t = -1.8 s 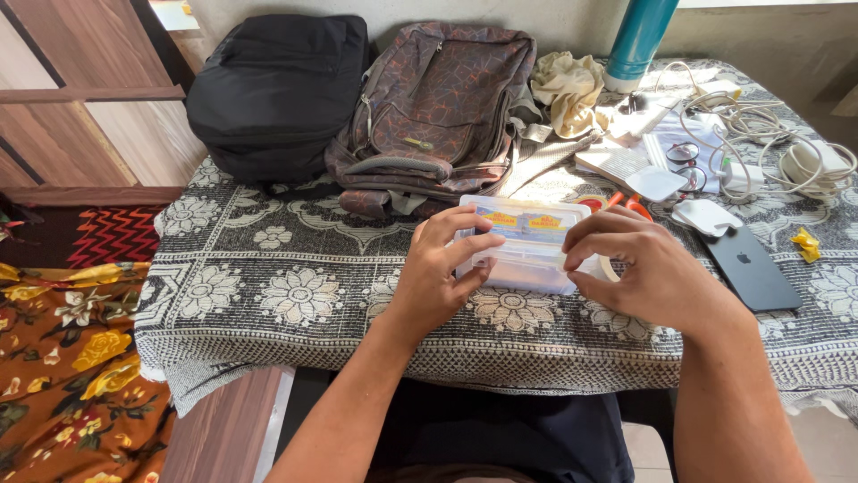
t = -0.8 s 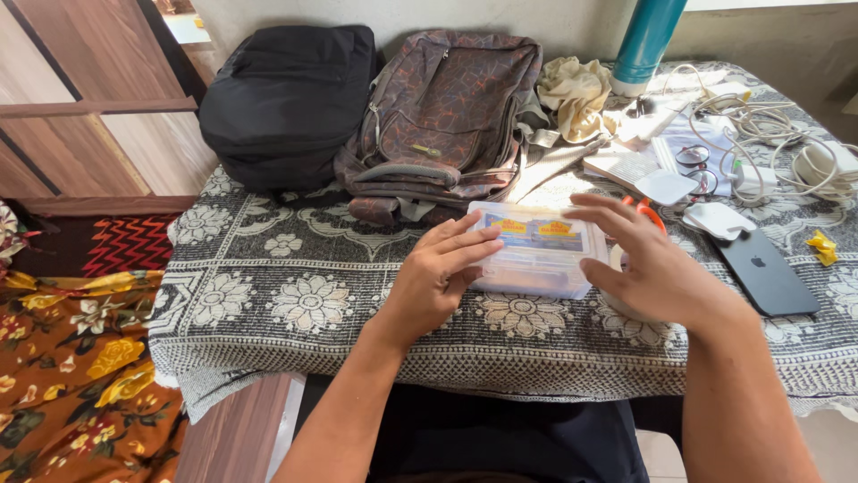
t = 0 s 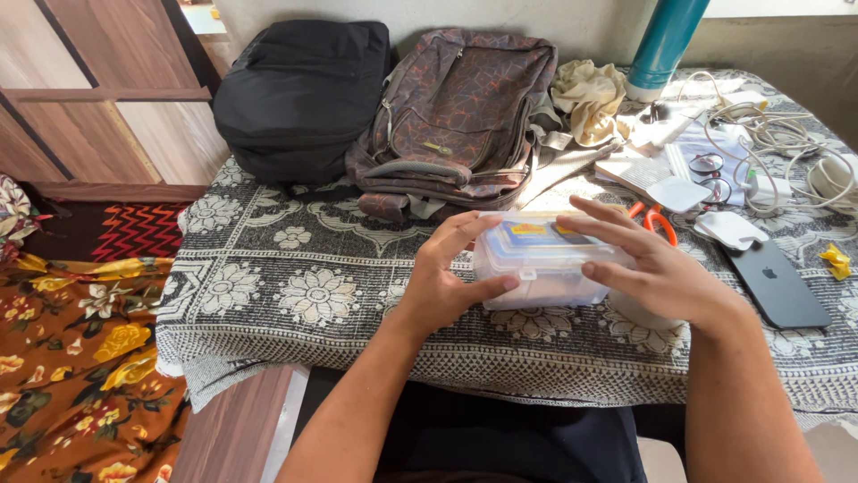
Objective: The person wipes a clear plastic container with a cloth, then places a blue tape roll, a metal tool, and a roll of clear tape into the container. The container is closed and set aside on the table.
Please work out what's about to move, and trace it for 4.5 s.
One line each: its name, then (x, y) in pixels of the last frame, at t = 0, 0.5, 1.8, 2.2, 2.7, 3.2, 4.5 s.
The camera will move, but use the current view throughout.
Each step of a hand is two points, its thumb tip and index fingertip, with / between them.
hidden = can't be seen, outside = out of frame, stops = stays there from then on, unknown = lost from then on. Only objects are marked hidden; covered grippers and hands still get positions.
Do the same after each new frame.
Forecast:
clear plastic container with labeled lid: (544, 260) (518, 248) (532, 237) (532, 238) (535, 254) (517, 252) (295, 227)
left hand: (515, 284)/(500, 219) (473, 231)/(461, 199) (501, 279)/(491, 214) (500, 280)/(491, 215) (503, 290)/(490, 226) (467, 250)/(470, 224) (254, 239)/(256, 234)
right hand: (581, 273)/(558, 226) (544, 308)/(542, 203) (570, 283)/(589, 203) (567, 284)/(586, 198) (581, 266)/(574, 226) (556, 275)/(555, 223) (334, 265)/(345, 202)

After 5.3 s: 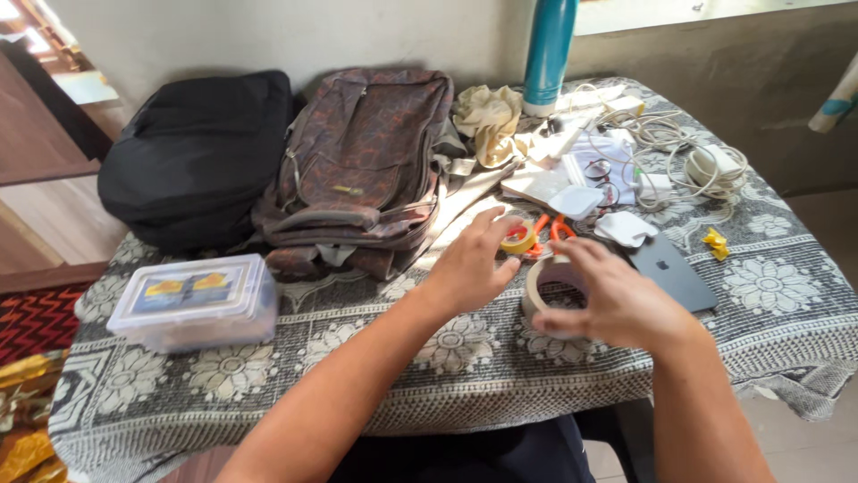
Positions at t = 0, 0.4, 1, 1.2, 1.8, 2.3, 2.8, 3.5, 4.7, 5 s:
large whitish tape roll: (558, 291) (564, 235) (491, 203) stops
small yellow tape roll: (517, 235) (512, 234) (461, 224) (466, 224) (471, 228) (456, 217) stops
slim clear plastic case: (574, 170) (574, 170) (574, 170) (573, 171) (570, 172) (567, 173) (477, 190) (433, 157) (227, 251) (208, 268)
beige cloth: (488, 122) (488, 122) (488, 122) (488, 122) (488, 122) (488, 122) (488, 122) (485, 104) (493, 123) (493, 123)
left hand: (517, 264)/(516, 220) (508, 236)/(513, 207) (462, 217)/(473, 177) (481, 225)/(483, 192) (487, 226)/(487, 198) (488, 200)/(473, 169) (466, 185)/(458, 176) (412, 170)/(395, 168) (212, 237)/(171, 196) (181, 265)/(131, 243)
right hand: (536, 329)/(552, 240) (545, 277)/(568, 199) (474, 223)/(494, 171) (532, 188)/(538, 156) (569, 180)/(573, 168) (559, 157)/(563, 154) (493, 202)/(487, 183) (485, 151)/(484, 118) (499, 166)/(506, 161) (497, 168)/(504, 164)

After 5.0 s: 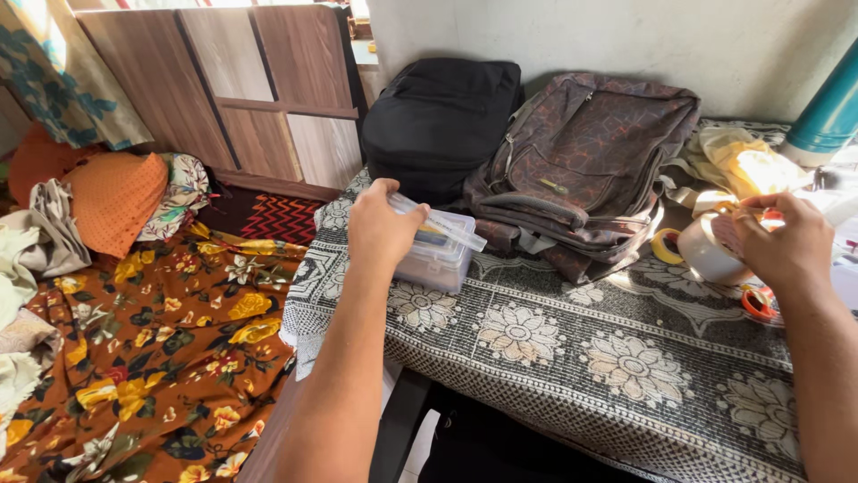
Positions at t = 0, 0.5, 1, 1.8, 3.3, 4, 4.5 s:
beige cloth: (740, 164) (740, 164) (708, 197) (600, 280) (644, 309) (633, 301) (691, 291)
red-framed eyeglasses: outside outside outside outside (739, 231) (629, 201) (631, 196)
left hand: (422, 213)/(394, 185) (619, 213)/(625, 195) (743, 189)/(752, 165) (656, 281)/(659, 272) (687, 263)/(687, 245) (628, 197)/(627, 192) (615, 191)/(625, 192)
right hand: (742, 216)/(752, 213) (779, 206)/(790, 205) (824, 208)/(820, 196) outside (775, 229)/(755, 207) (658, 315)/(646, 287) (795, 240)/(776, 225)

